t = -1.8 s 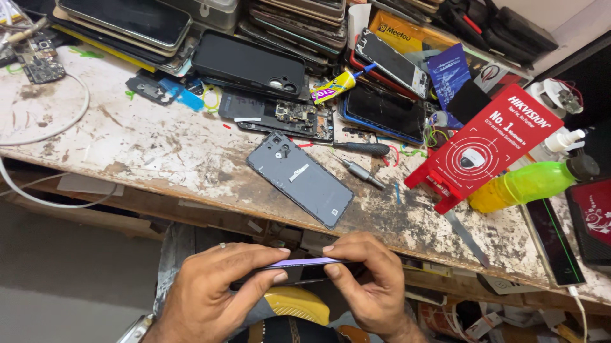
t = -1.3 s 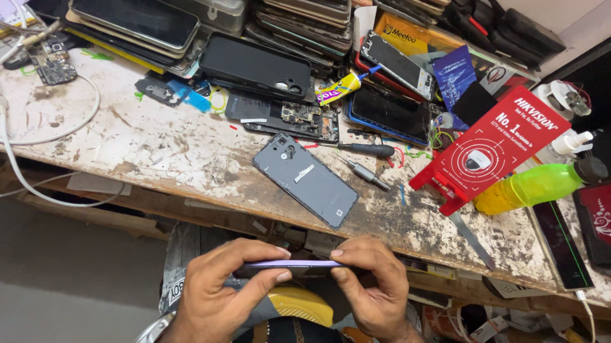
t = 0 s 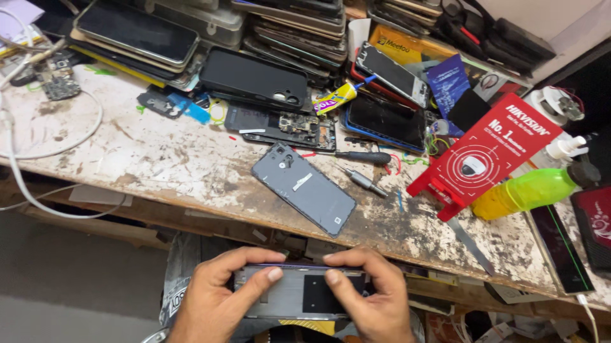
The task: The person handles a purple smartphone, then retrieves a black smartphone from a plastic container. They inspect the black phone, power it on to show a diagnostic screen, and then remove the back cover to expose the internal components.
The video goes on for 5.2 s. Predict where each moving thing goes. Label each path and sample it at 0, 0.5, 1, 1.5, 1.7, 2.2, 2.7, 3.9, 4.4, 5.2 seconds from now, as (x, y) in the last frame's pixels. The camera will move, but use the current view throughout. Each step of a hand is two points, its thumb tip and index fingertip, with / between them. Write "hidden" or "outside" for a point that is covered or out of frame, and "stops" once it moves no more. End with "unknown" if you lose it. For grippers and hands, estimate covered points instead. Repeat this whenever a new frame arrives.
purple smartphone housing: (298, 292) (290, 294) (217, 256) (233, 264) (224, 263) (248, 233) (252, 229) (240, 241) (244, 237) (240, 233)
grey phone back panel: (304, 189) (304, 189) (299, 175) (346, 154) (331, 171) (403, 158) (337, 204) hidden (230, 233) hidden
left hand: (274, 275)/(277, 262) (278, 308)/(284, 276) (209, 269)/(217, 232) (229, 284)/(240, 240) (220, 284)/(234, 232) (192, 214)/(261, 192) (212, 212)/(252, 189) (148, 246)/(232, 154) (169, 214)/(230, 154) (176, 217)/(218, 147)
right hand: (330, 273)/(332, 260) (311, 284)/(308, 271) (301, 211)/(326, 158) (362, 170)/(360, 150) (351, 182)/(346, 168) (436, 178)/(419, 139) (383, 239)/(348, 196) (263, 281)/(258, 227) (287, 248)/(280, 205) (244, 308)/(246, 228)

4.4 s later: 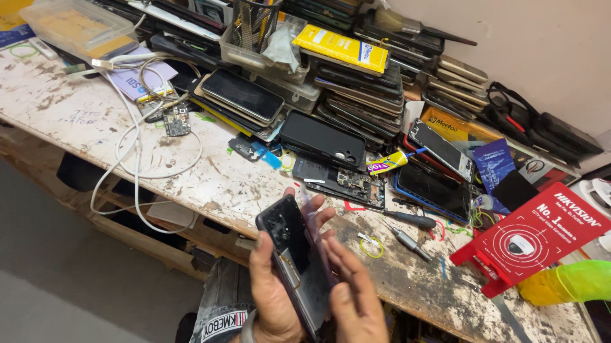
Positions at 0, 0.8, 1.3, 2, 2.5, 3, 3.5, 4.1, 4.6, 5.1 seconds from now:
purple smartphone housing: (302, 267) (300, 262) (325, 266) (330, 301) (330, 305) (331, 306) (335, 312) (330, 290) (343, 267) (325, 256)
left hand: (257, 233)/(301, 196) (264, 236)/(293, 189) (304, 234)/(323, 201) (329, 263)/(338, 261) (332, 269)/(336, 263) (330, 274)/(335, 273) (330, 273)/(336, 272) (332, 254)/(332, 255) (320, 243)/(332, 227) (289, 221)/(309, 219)
right hand: (336, 284)/(330, 247) (293, 330)/(301, 260) (341, 295)/(357, 266) (355, 258)/(346, 246) (359, 261)/(346, 254) (355, 267)/(348, 265) (375, 269)/(355, 263) (357, 270)/(354, 250) (363, 273)/(355, 268) (361, 284)/(351, 281)

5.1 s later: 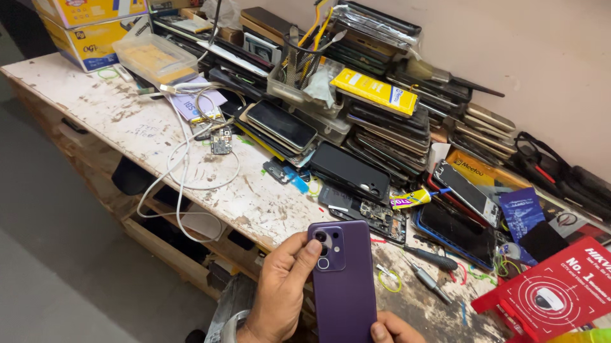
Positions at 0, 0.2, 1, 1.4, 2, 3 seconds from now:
purple smartphone housing: (344, 286) (347, 284) (338, 271) (324, 277) (331, 272) (303, 159)
left hand: (316, 243)/(334, 244) (326, 249)/(340, 246) (321, 261)/(331, 254) (299, 234)/(313, 231) (318, 260)/(327, 247) (301, 175)/(316, 162)
right hand: (377, 324)/(367, 320) (380, 317)/(370, 314) (375, 325)/(362, 311) (367, 326)/(354, 318) (372, 315)/(355, 310) (376, 316)/(377, 291)

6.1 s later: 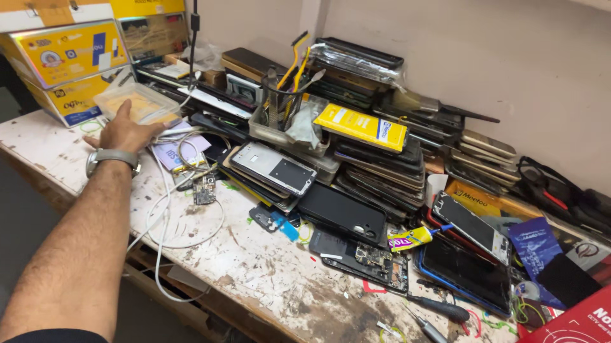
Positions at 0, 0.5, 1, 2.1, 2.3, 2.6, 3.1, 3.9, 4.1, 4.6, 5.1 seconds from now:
clear plastic hinged container: (136, 105) (133, 94) (245, 270) (321, 308) (335, 310) (340, 306) (343, 314) (345, 312) (347, 315) (353, 324) (344, 314)
yellow padded pouch: hidden hidden hidden (321, 308) (332, 309) (339, 307) (344, 314) (345, 312) (346, 315) (350, 325) (341, 325)
left hand: (171, 126)/(127, 99) (150, 123)/(125, 102) (206, 297)/(209, 271) outside outside outside/(315, 301) outside/(331, 304) outside/(322, 289) outside/(321, 293) outside/(321, 287) (298, 271)/(296, 252)

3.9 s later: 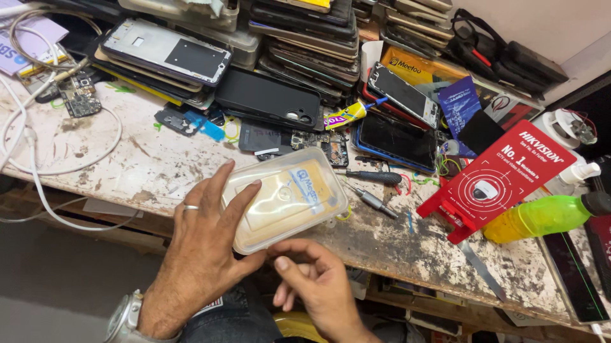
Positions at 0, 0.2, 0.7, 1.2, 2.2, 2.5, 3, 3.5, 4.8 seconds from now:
clear plastic hinged container: (284, 200) (286, 202) (294, 209) (282, 202) (274, 188) (273, 189) (276, 190) (278, 189) (274, 172)
yellow padded pouch: (284, 200) (286, 202) (291, 211) (281, 213) (271, 221) (270, 225) (282, 226) (283, 221) (290, 209)
left hand: (264, 256)/(253, 182) (267, 257)/(253, 187) (274, 270)/(251, 181) (221, 170)/(213, 150) (219, 163)/(195, 126) (217, 165)/(194, 127) (219, 168)/(197, 128) (219, 168)/(194, 127) (274, 261)/(250, 192)
right hand: (281, 261)/(276, 248) (274, 256)/(277, 255) (284, 260)/(284, 259) (324, 250)/(321, 235) (300, 252)/(287, 181) (300, 251)/(293, 187) (301, 231)/(303, 197) (306, 215)/(309, 200) (319, 231)/(307, 218)

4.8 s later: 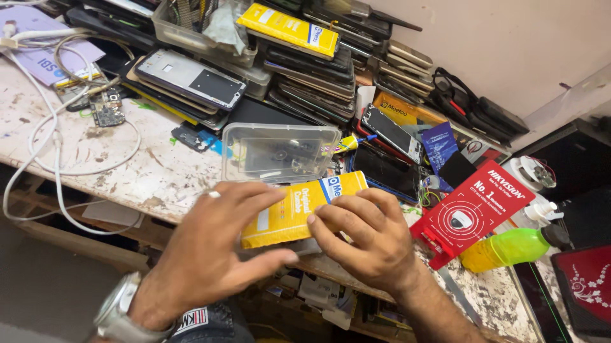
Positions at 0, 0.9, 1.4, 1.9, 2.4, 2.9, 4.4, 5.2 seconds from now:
yellow padded pouch: (302, 210) (310, 209) (308, 214) (286, 198) (276, 258) (280, 275) (177, 149) (177, 149)
black smartphone: hidden hidden (374, 219) (393, 167) (398, 183) (355, 213) (405, 231) (364, 271)
left hand: (283, 255)/(268, 193) (302, 248)/(318, 186) (299, 263)/(325, 199) (269, 248)/(301, 196) (266, 282)/(291, 202) (251, 287)/(272, 201) (289, 230)/(335, 257) (332, 259)/(340, 246)
right hand: (324, 233)/(315, 219) (379, 220)/(372, 207) (368, 226)/(371, 210) (454, 161)/(443, 147) (446, 188)/(430, 168) (399, 218)/(386, 204) (466, 253)/(475, 234) (419, 319)/(411, 284)

